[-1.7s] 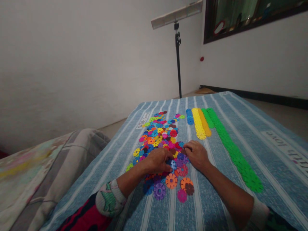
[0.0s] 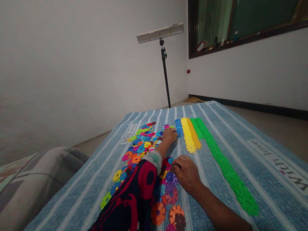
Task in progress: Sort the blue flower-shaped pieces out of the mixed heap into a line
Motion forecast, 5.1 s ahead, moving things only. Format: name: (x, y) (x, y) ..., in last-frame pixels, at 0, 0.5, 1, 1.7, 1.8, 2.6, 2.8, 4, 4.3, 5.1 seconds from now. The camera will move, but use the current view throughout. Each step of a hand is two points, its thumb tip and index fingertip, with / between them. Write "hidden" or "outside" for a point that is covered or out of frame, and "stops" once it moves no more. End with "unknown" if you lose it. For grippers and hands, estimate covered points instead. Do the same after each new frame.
blue flower-shaped piece: hidden hidden hidden hidden hidden hidden (125, 178) (178, 138) (170, 142) (170, 142)
left hand: (176, 135)/(177, 131) (178, 135)/(179, 131) (172, 139)/(173, 139) (113, 173)/(116, 173) (114, 173)/(117, 172) (123, 167)/(127, 166) (122, 167)/(127, 166) (121, 161)/(125, 163) stops
right hand: (176, 166)/(172, 168) (176, 166)/(172, 169) (177, 166)/(172, 169) (178, 169)/(175, 170) (177, 170)/(175, 172) (138, 176)/(137, 169) (138, 176)/(139, 171) (183, 135)/(182, 134) (170, 151)/(169, 150) (157, 184)/(156, 182)

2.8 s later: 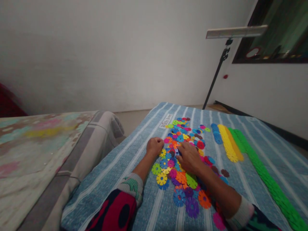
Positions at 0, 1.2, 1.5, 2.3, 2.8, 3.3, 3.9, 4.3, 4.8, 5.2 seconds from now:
blue flower-shaped piece: (178, 153) (219, 138) (220, 139) (220, 139) (220, 139) (220, 139) hidden hidden hidden hidden
blue flower-shaped piece: hidden hidden hidden hidden (200, 169) (203, 165) (223, 139) (220, 139) stops
right hand: (178, 156)/(178, 152) (222, 138)/(219, 136) (210, 147)/(207, 146) (202, 169)/(199, 167) (202, 190)/(202, 184) (207, 178)/(209, 180) (224, 139)/(224, 142) (222, 137)/(221, 138) (219, 143)/(220, 141) (219, 142)/(220, 140)

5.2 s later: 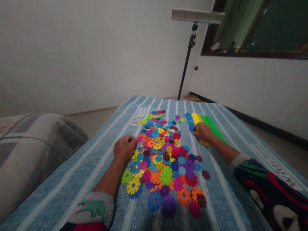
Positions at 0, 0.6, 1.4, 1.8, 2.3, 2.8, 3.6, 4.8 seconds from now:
blue flower-shaped piece: (154, 201) (154, 201) (154, 201) (154, 201) (157, 196) (194, 130) (193, 131) (192, 135)
right hand: (193, 132)/(193, 131) (191, 147)/(192, 147) (188, 154)/(188, 156) (152, 216)/(152, 193) (161, 193)/(160, 195) (195, 129)/(195, 131) (193, 133)/(192, 131) (146, 198)/(146, 177)

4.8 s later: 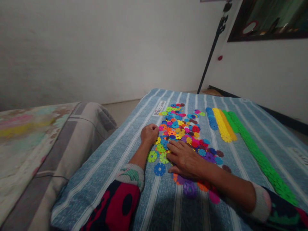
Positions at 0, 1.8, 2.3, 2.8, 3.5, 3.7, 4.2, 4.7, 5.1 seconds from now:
blue flower-shaped piece: (160, 169) hidden (213, 126) (212, 127) (212, 127) (212, 127) (212, 127) hidden hidden
blue flower-shaped piece: hidden hidden hidden hidden hidden hidden (172, 122) (200, 118) (214, 126)
left hand: (157, 128)/(158, 130) (156, 127)/(157, 129) (156, 127)/(156, 129) (156, 127)/(157, 129) (162, 132)/(164, 128) stops

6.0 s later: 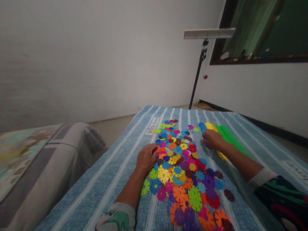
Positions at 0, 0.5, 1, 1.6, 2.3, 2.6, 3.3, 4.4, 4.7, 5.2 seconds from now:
blue flower-shaped piece: (163, 136) (163, 136) (171, 139) (212, 143) (211, 145) stops
left hand: (156, 152)/(159, 148) (157, 153)/(159, 148) (157, 152)/(161, 149) (158, 151)/(161, 149) (158, 151)/(161, 149) (157, 152)/(161, 149) (157, 151)/(161, 149) (165, 154)/(163, 148) (161, 151)/(162, 148) (157, 151)/(162, 150)
right hand: (202, 141)/(202, 140) (162, 140)/(162, 136) (174, 138)/(173, 142) (213, 142)/(210, 144) (212, 148)/(207, 145) (206, 146)/(205, 146) (170, 167)/(173, 170) (196, 163)/(194, 161) (194, 160)/(190, 156) (209, 177)/(207, 174)

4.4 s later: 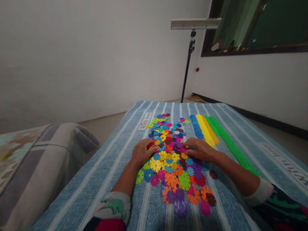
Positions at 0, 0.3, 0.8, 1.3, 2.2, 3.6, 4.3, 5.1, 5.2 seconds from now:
left hand: (157, 147)/(155, 142) (154, 144)/(155, 142) (150, 144)/(155, 143) (151, 145)/(154, 146) (155, 146)/(154, 148) (163, 150)/(163, 148) (165, 153)/(166, 150) (159, 148)/(157, 149) (159, 148)/(156, 149)
right hand: (186, 152)/(184, 151) (184, 150)/(181, 147) (197, 163)/(195, 161) (170, 176)/(170, 171) (174, 157)/(177, 156) (184, 173)/(182, 169) (184, 174)/(178, 172) (179, 181)/(177, 172) (180, 178)/(178, 172)

